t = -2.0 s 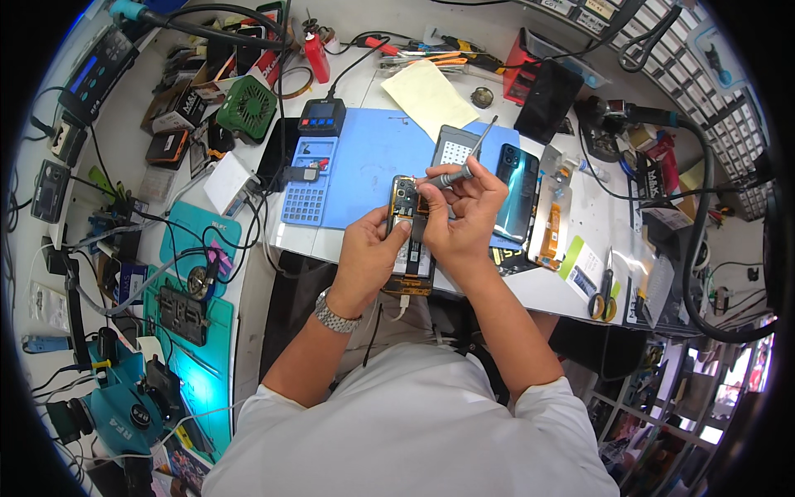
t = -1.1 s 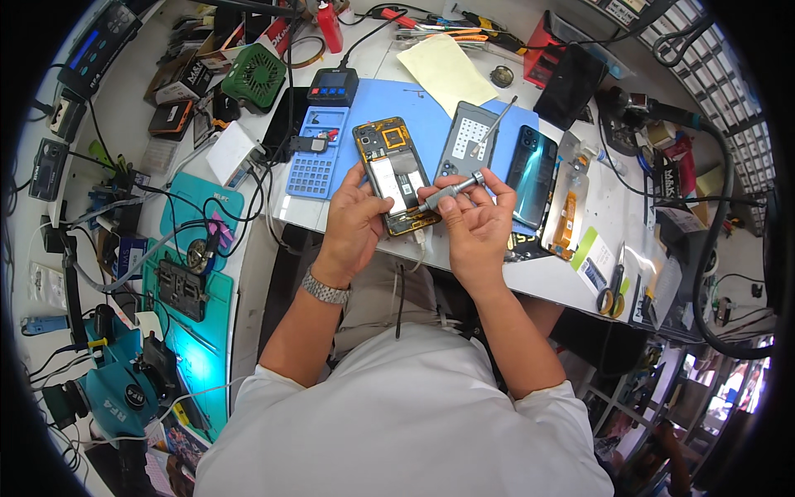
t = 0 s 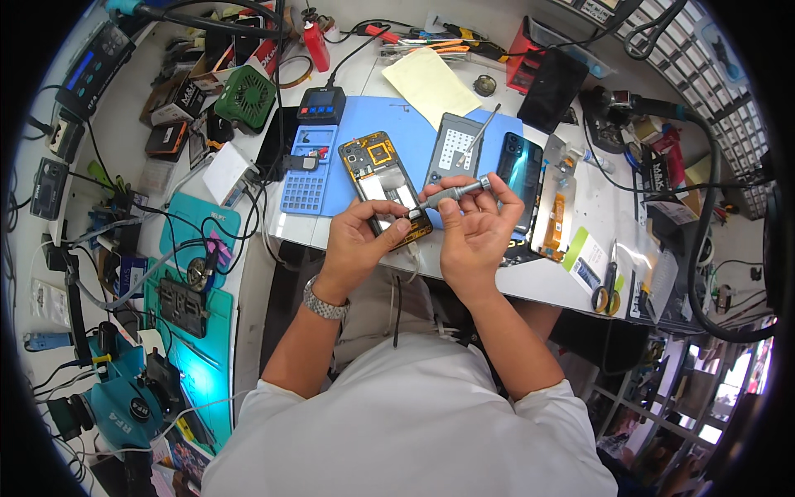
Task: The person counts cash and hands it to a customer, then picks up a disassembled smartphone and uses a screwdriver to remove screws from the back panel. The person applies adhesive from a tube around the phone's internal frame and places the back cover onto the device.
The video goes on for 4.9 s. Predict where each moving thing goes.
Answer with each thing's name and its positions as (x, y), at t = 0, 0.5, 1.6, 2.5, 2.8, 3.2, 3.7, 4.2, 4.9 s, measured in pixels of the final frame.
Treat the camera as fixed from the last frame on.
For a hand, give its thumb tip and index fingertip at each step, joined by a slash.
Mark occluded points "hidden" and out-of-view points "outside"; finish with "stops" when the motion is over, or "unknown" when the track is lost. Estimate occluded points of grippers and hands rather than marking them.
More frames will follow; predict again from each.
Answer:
disassembled Samsung smartphone: (384, 189) (376, 186) (382, 189) (383, 189) (384, 187) (385, 187) (394, 200) (407, 209) (406, 210)
grey precision screwdriver: (451, 194) (439, 200) (473, 200) (458, 218) (455, 220) (468, 217) (477, 199) (467, 155) (427, 160)
black charging cable with white plug: (414, 252) (398, 291) (408, 255) (412, 255) (414, 255) (410, 259) (399, 272) (390, 289) (372, 311)
left hand: (404, 225)/(403, 210) (390, 221)/(388, 211) (400, 227)/(395, 196) (395, 240)/(396, 189) (395, 242)/(386, 169) (418, 233)/(386, 165) (409, 241)/(364, 162) (416, 254)/(393, 176) (418, 255)/(395, 178)
right hand: (442, 204)/(485, 173) (426, 215)/(468, 187) (450, 211)/(496, 185) (444, 228)/(482, 202) (440, 229)/(479, 204) (453, 225)/(499, 202) (458, 206)/(506, 185) (453, 166)/(493, 142) (423, 169)/(447, 141)

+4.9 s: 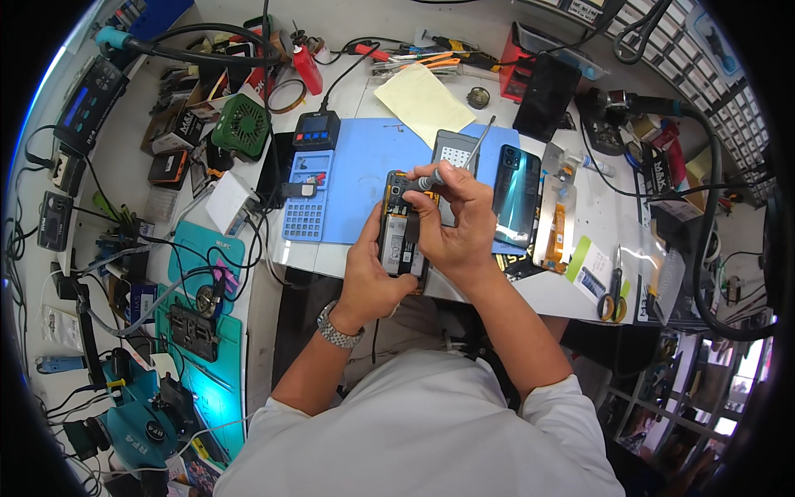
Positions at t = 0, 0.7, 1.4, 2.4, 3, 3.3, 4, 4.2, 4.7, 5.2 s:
disassembled Samsung smartphone: (405, 232) (401, 236) (403, 232) (388, 245) (404, 230) stops
grey precision screwdriver: (421, 184) (419, 189) (408, 170) (396, 171) (457, 162) (471, 169) (449, 167) (467, 173) (452, 196) (454, 196)
black charging cable with white plug: (376, 333) (382, 328) (394, 306) (384, 315) (391, 307) (394, 304) stops
left hand: (419, 277)/(393, 201) (414, 276)/(397, 205) (416, 271)/(399, 199) (402, 278)/(384, 208) (413, 269)/(395, 197) (415, 268)/(396, 196) (417, 271)/(399, 199) (417, 273)/(399, 200) (411, 274)/(397, 199) (407, 274)/(393, 200)
right hand: (418, 192)/(439, 165) (404, 195)/(427, 165) (412, 181)/(420, 165) (390, 189)/(400, 165) (444, 169)/(468, 150) (464, 170)/(492, 155) (456, 173)/(463, 154) (457, 179)/(482, 157) (450, 205)/(469, 183) (441, 197)/(456, 175)

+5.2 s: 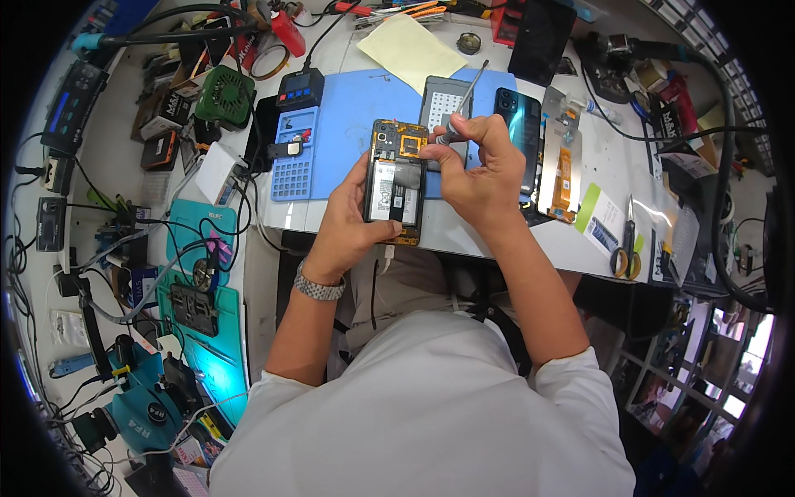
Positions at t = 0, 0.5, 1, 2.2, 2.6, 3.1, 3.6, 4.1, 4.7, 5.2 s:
disassembled Samsung smartphone: (396, 181) (373, 165) stops
grey precision screwdriver: (445, 138) (469, 141) (453, 171) (457, 184) (447, 204) (448, 199) (446, 200) (427, 219) (433, 213) (414, 225)
black charging cable with white plug: (389, 255) (396, 234) (406, 226) (406, 227) (407, 228) (407, 228) (407, 227) (408, 230) (408, 232) (404, 251)
left hand: (401, 226)/(383, 150) (394, 210)/(363, 142) (401, 208)/(354, 139) (399, 209)/(343, 133) (390, 222)/(345, 135) unknown
right hand: (431, 140)/(445, 115) (442, 150)/(478, 123) (439, 177)/(468, 151) (446, 191)/(476, 166) (447, 204)/(452, 190) (435, 207)/(470, 182) (432, 209)/(459, 182) (436, 218)/(433, 208) (428, 217)/(454, 195) (422, 227)/(419, 219)

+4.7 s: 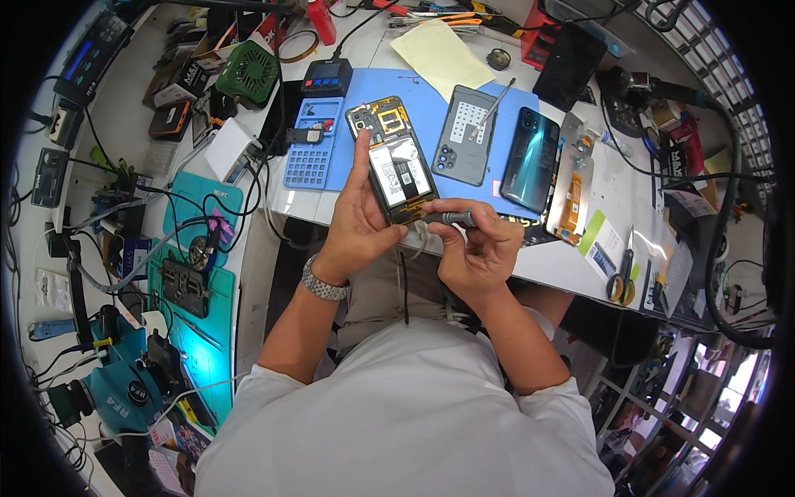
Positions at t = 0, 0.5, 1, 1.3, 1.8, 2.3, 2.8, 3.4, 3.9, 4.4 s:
disassembled Samsung smartphone: (391, 159) (393, 157) (391, 159) (392, 157) (388, 156) (369, 184) (367, 182) (420, 198) (465, 214) (384, 218)
grey precision screwdriver: (448, 219) (431, 229) (445, 209) (441, 206) (418, 198) (612, 178) (620, 204) stops
black charging cable with white plug: (420, 235) (415, 254) (421, 232) (422, 234) (410, 296) (379, 281) (386, 267) hidden hidden (387, 333)
left hand: (402, 228)/(361, 131) (408, 228)/(367, 130) (408, 217)/(352, 127) (413, 216)/(351, 128) (401, 219)/(342, 130) (346, 195)/(387, 164) (312, 168)/(404, 161) (430, 165)/(490, 186) (426, 177)/(496, 214) (335, 206)/(428, 201)
right hand: (442, 223)/(475, 204) (437, 232)/(441, 223) (442, 214)/(473, 200) (438, 213)/(453, 195) (422, 213)/(437, 182) (601, 181)/(621, 170) (566, 205)/(581, 195) (537, 195)/(550, 189) (537, 211)/(551, 198) (559, 202)/(573, 190)

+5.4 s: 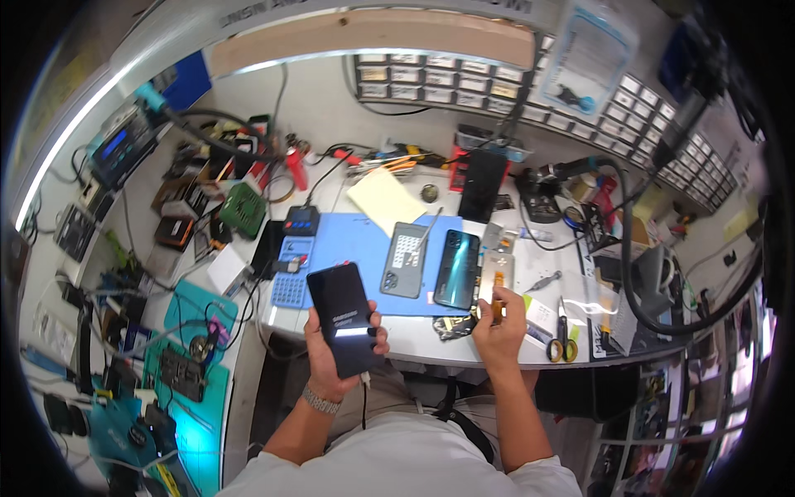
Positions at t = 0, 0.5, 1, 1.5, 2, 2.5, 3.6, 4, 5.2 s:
disassembled Samsung smartphone: (345, 319) (358, 318) (350, 311) (375, 299) (384, 301) (387, 306) (298, 360) (303, 360) (358, 293)
black charging cable with white plug: (365, 379) (374, 380) (360, 373) (373, 358) (390, 360) (408, 364) hidden hidden (373, 351)
left hand: (305, 306)/(370, 307) (326, 303)/(378, 304) (330, 303)/(374, 298) (372, 308)/(375, 291) (386, 315)/(378, 288) (392, 322)/(379, 291) (308, 386)/(277, 363) (309, 384)/(299, 375) (320, 287)/(363, 276)
right hand: (485, 303)/(498, 291) (480, 302)/(493, 290) (646, 339)/(650, 342) (684, 328)/(689, 332) (694, 348)/(695, 353) (597, 345)/(599, 327) (322, 376)/(312, 364) (322, 386)/(313, 369) (428, 318)/(433, 303)

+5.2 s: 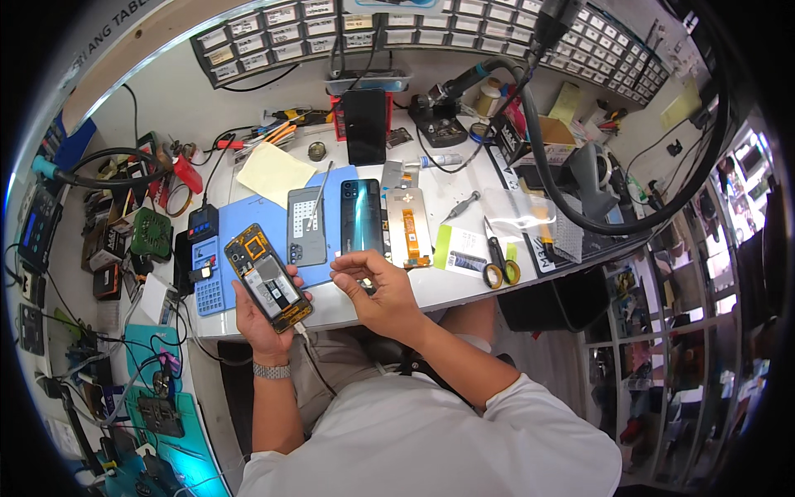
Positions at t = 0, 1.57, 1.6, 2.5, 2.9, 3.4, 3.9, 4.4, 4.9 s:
left hand: (230, 285)/(267, 259) (254, 278)/(283, 269) (256, 277)/(284, 268) (251, 267)/(286, 270) (250, 266)/(280, 265) (252, 275)/(291, 266) (253, 274)/(291, 271) (250, 274)/(282, 267) (251, 275)/(271, 265)
right hand: (337, 281)/(338, 264) (563, 265)/(564, 260) (608, 271)/(610, 262) (463, 349)/(479, 348) (463, 348)/(474, 349) (564, 278)/(566, 280) (631, 216)/(639, 220) (629, 198)/(641, 196) (544, 154)/(543, 148)

